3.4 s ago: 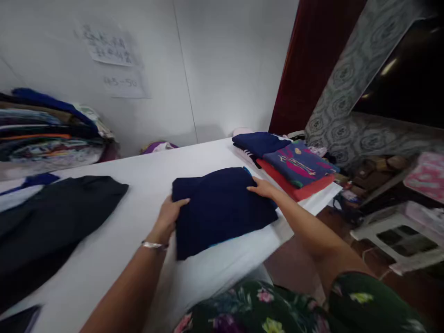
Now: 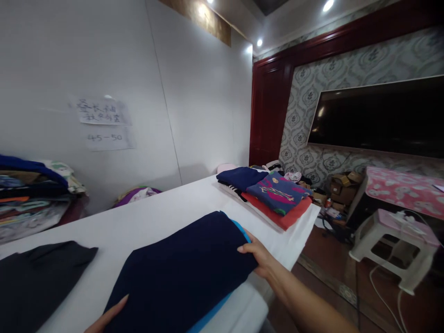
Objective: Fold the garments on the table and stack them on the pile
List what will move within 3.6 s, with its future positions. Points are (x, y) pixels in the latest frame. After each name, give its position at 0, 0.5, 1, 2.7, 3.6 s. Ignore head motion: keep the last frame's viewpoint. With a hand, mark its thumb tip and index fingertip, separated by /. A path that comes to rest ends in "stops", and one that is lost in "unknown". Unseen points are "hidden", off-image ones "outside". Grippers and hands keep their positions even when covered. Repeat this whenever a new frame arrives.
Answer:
navy garment with light blue trim: (184, 270) (178, 264) (208, 255) (242, 175) (246, 174)
right hand: (240, 250)/(233, 228) (242, 231)/(234, 214) (251, 231)/(245, 213) (258, 170)/(260, 163) (244, 190)/(241, 182)

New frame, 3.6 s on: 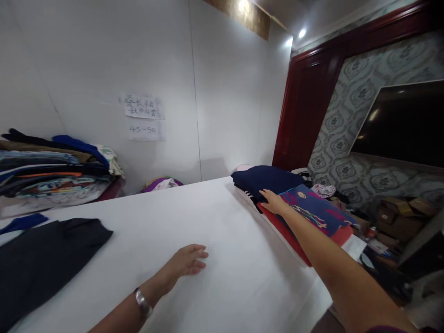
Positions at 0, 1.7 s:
left hand: (210, 247)/(208, 248) outside
right hand: (261, 200)/(259, 189) (187, 326)/(177, 316)

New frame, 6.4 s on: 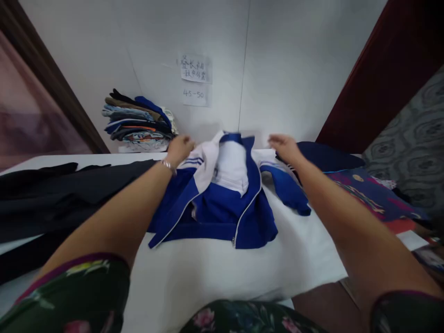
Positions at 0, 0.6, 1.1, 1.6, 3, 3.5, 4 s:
blue and white track jacket: (222, 194) (221, 201) (222, 202) (229, 214) (222, 219) (230, 218) (235, 211)
right hand: (272, 144)/(272, 138) (258, 225)/(261, 209) (254, 241)/(249, 219) (284, 249)/(273, 231) (219, 168)/(221, 168) (222, 169)/(225, 169) (230, 161)/(231, 160)

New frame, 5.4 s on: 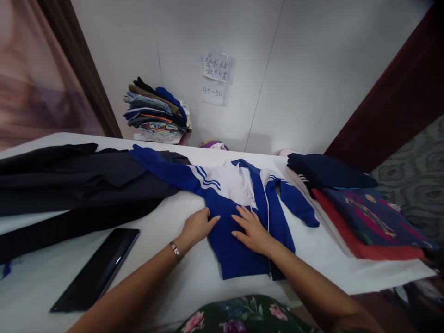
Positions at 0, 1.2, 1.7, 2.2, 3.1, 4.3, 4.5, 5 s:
left hand: (217, 215)/(211, 216) (229, 244)/(230, 229) (229, 245)/(230, 230) (229, 247)/(231, 232) (228, 250)/(232, 233) (231, 245)/(232, 232) (237, 250)/(238, 242) (250, 286)/(247, 260)
right hand: (234, 234)/(231, 217) (251, 246)/(244, 240) (265, 197)/(264, 191) (250, 187)/(250, 181) (247, 170)/(249, 166) (260, 254)/(254, 237) (257, 266)/(251, 247) (267, 270)/(260, 249)

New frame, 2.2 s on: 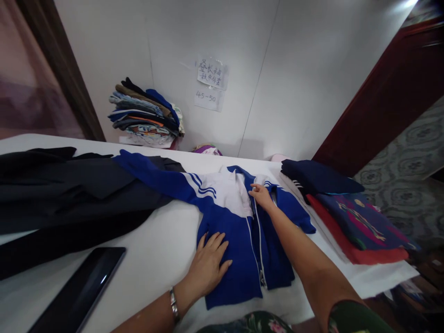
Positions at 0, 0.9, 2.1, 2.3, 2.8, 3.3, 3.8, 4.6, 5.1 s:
left hand: (228, 261)/(230, 243) (228, 264)/(230, 244) (231, 259)/(231, 244) (239, 264)/(238, 254) (254, 305)/(248, 275) (252, 301)/(249, 279) (247, 290)/(248, 286) (250, 281)/(260, 274) (243, 285)/(258, 273)
right hand: (247, 194)/(247, 188) (243, 176)/(245, 172) (262, 266)/(255, 248) (260, 280)/(252, 260) (270, 283)/(261, 261) (274, 273)/(268, 265) (257, 282)/(260, 277) (300, 217)/(303, 209) (328, 178)/(321, 174)

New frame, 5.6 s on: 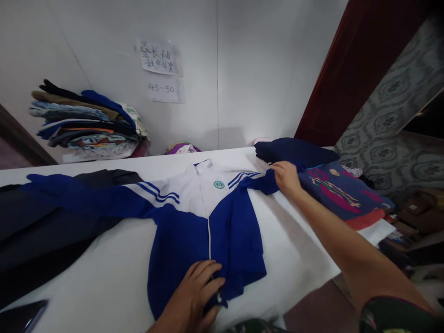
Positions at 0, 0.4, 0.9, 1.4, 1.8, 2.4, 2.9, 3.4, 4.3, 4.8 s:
left hand: (209, 306)/(227, 283) (214, 305)/(228, 285) (211, 307)/(227, 288) (210, 306)/(227, 288) (211, 306)/(227, 288) (205, 313)/(226, 288) (206, 309)/(226, 287) (209, 309)/(227, 288) (213, 306)/(227, 286) (219, 311)/(229, 285)
right hand: (275, 174)/(269, 170) (235, 202)/(241, 208) (257, 200)/(259, 203) (263, 220)/(262, 219) (259, 201)/(260, 200) (264, 188)/(265, 186) (284, 158)/(282, 157) (271, 146)/(269, 145) (267, 198)/(265, 196) (279, 251)/(274, 226)

